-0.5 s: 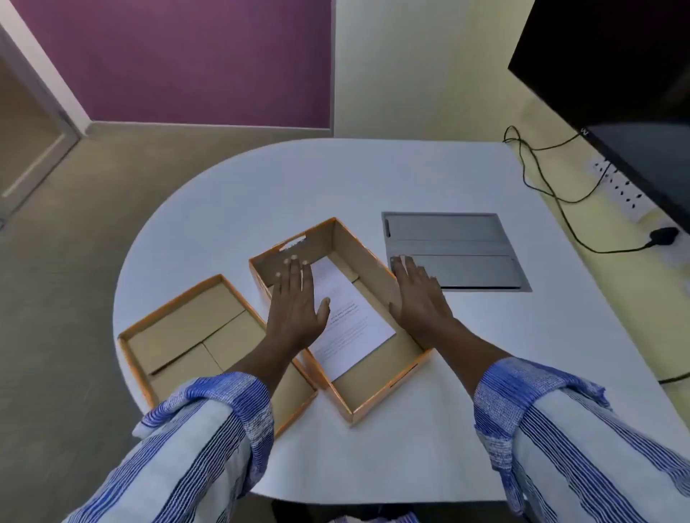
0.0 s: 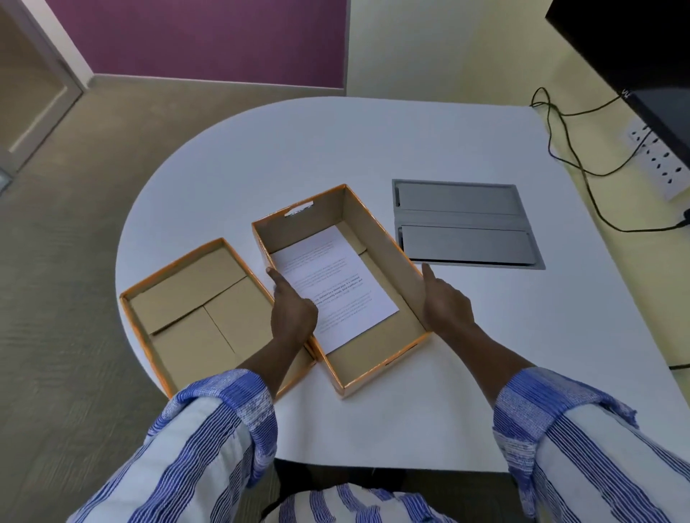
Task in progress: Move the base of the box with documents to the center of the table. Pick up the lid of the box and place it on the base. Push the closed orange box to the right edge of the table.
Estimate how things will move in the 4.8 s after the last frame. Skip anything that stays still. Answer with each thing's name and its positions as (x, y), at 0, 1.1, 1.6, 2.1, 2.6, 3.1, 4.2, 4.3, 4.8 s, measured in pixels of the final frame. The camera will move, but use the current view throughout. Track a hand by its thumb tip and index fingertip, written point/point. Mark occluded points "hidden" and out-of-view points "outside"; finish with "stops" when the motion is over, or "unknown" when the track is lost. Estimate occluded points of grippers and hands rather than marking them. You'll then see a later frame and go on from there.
orange cardboard box base with documents: (343, 289) (379, 333) stops
glossy orange box lid: (213, 318) (213, 318) (197, 337) (170, 311) (197, 268) (329, 289) (386, 336) stops
left hand: (305, 302)/(272, 266) (245, 326)/(223, 317) (174, 391)/(155, 381) (119, 313)/(157, 331) (198, 297)/(219, 314) (282, 288)/(285, 302) (350, 367)/(317, 346) (350, 386)/(316, 358) (348, 410)/(307, 392)
right hand: (432, 293)/(428, 261) (330, 290)/(355, 281) (251, 363)/(273, 320) (152, 318)/(176, 319) (215, 248)/(214, 252) (397, 254)/(397, 259) (428, 373)/(455, 337) (427, 401)/(456, 347) (440, 429)/(454, 394)

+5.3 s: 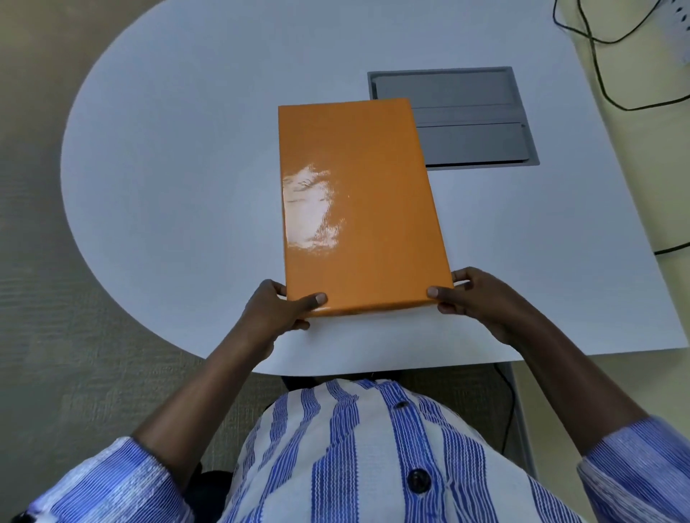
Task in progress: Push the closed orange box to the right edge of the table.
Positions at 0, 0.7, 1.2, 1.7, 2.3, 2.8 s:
orange cardboard box base with documents: (362, 224) (362, 203) (362, 203) (396, 201) (550, 230) (596, 233)
glossy orange box lid: (361, 205) (360, 188) (361, 191) (394, 193) (556, 223) (617, 220)
left hand: (325, 296)/(295, 293) (338, 208)/(291, 168) (342, 183)/(307, 141) (348, 164)/(345, 174) (510, 194)/(499, 195) (541, 188)/(532, 203)
right hand: (430, 293)/(440, 283) (382, 204)/(421, 166) (366, 188)/(397, 149) (443, 162)/(456, 172) (611, 191)/(624, 199) (568, 215)/(596, 192)

